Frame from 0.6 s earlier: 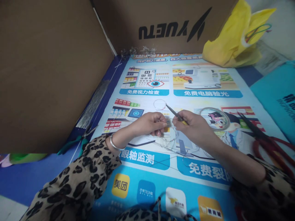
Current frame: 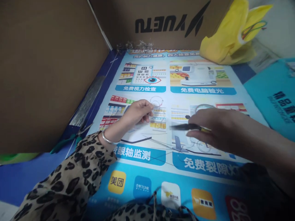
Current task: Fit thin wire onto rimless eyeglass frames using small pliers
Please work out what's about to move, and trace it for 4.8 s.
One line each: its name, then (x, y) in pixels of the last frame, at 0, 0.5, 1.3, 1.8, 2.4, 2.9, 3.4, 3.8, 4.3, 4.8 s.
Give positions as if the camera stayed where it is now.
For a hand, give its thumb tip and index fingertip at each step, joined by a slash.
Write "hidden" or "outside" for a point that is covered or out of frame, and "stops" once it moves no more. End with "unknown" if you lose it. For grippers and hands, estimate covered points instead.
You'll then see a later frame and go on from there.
small yellow-handled pliers: (191, 127) (179, 143) (184, 129) (183, 127) (179, 132) (177, 132) (176, 124) (175, 114) stops
looped wire eyeglass frame: (158, 118) (158, 124) (155, 124) stops
left hand: (155, 107)/(151, 111) (155, 111)/(153, 115) (156, 136)/(156, 138) (156, 140)/(158, 141) (162, 138)/(159, 140) (160, 135)/(165, 137) (158, 129)/(162, 129) (162, 121)/(161, 123) (163, 119)/(161, 120) (164, 119)/(165, 117)
right hand: (190, 133)/(194, 129) (187, 139)/(187, 143) (184, 131)/(187, 130) (182, 130)/(183, 129) (175, 140)/(174, 143) (175, 140)/(175, 142) (173, 133)/(174, 134) (168, 121)/(169, 122) (165, 121)/(168, 122) (165, 121)/(168, 121)

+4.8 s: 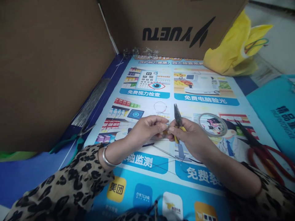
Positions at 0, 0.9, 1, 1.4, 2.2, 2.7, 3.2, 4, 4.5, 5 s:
small yellow-handled pliers: (179, 122) (179, 122) (179, 122) (178, 127) (175, 129) (175, 129) (175, 130) (175, 128) (178, 129) (179, 126)
short thin wire piece: (168, 128) (166, 128) (167, 128) (153, 120) (156, 126) (156, 127) (156, 127) (155, 125) (158, 123) (154, 123)
left hand: (169, 126)/(169, 124) (168, 124)/(163, 128) (167, 123)/(162, 126) (153, 112)/(150, 116) (156, 117)/(155, 118) (156, 118)/(156, 119) (156, 118)/(157, 119) (156, 114)/(151, 119) (159, 116)/(154, 120) (156, 113)/(150, 117)
right hand: (169, 128)/(171, 128) (168, 128)/(170, 128) (170, 127)/(171, 128) (172, 130)/(175, 128) (179, 126)/(176, 122) (180, 126)/(175, 122) (181, 127)/(173, 123) (179, 125)/(177, 124) (176, 130)/(172, 127) (178, 127)/(176, 124)

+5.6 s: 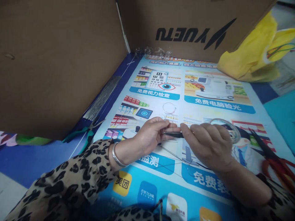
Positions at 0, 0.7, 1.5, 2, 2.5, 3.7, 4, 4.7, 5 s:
small yellow-handled pliers: (181, 134) (180, 135) (180, 135) (180, 137) (186, 128) (190, 126) (189, 130) (185, 134) (188, 135)
short thin wire piece: (162, 133) (162, 133) (165, 130) (166, 125) (167, 120) (171, 122) (171, 126) (169, 130) (171, 130)
left hand: (171, 122)/(169, 126) (171, 122)/(169, 126) (173, 120)/(167, 125) (174, 126)/(173, 130) (171, 119)/(170, 125) (169, 126)/(168, 128) (166, 126)/(166, 130) stops
right hand: (188, 131)/(181, 127) (185, 131)/(181, 126) (182, 135)/(182, 135) (180, 137)/(176, 134) (185, 130)/(184, 127) (194, 128)/(193, 129) (197, 131)/(194, 133) (188, 135)/(188, 138) (189, 136)/(191, 138)

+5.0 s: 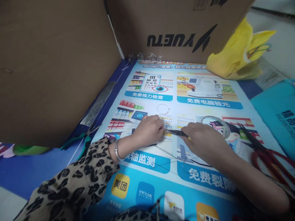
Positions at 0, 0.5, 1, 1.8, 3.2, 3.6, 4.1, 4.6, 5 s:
small yellow-handled pliers: (182, 133) (183, 133) (180, 132) (183, 131) (183, 105) (182, 107) (178, 110) (173, 113) (173, 114)
looped wire eyeglass frame: (165, 133) (165, 133) (165, 133) (165, 133) (164, 126) (166, 129) (161, 119) (157, 116) (158, 118)
left hand: (162, 128)/(161, 130) (162, 128)/(161, 130) (161, 129)/(163, 129) (161, 126)/(164, 128) (165, 103)/(164, 106) (170, 122)/(165, 120) (163, 109)/(160, 111) (161, 105)/(159, 108) (161, 107)/(160, 108)
right hand: (183, 135)/(185, 136) (184, 134)/(187, 136) (181, 135)/(186, 136) (183, 132)/(184, 132) (178, 107)/(178, 111) (177, 109)/(176, 110) (174, 111)/(173, 112) (171, 115)/(171, 115) (171, 116)/(170, 117)

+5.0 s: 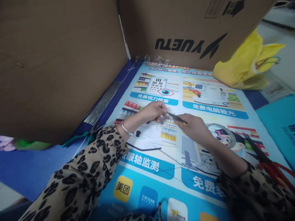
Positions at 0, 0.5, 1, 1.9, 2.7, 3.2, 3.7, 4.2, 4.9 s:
looped wire eyeglass frame: (164, 122) (166, 120) (167, 119) (165, 118) stops
right hand: (176, 121)/(175, 121) (178, 119)/(176, 119) (179, 118)/(178, 117) (183, 118)/(181, 117) (185, 119)/(182, 118) (184, 119)/(181, 118) (183, 119)/(181, 118) (184, 118)/(182, 119) (183, 120)/(182, 121)

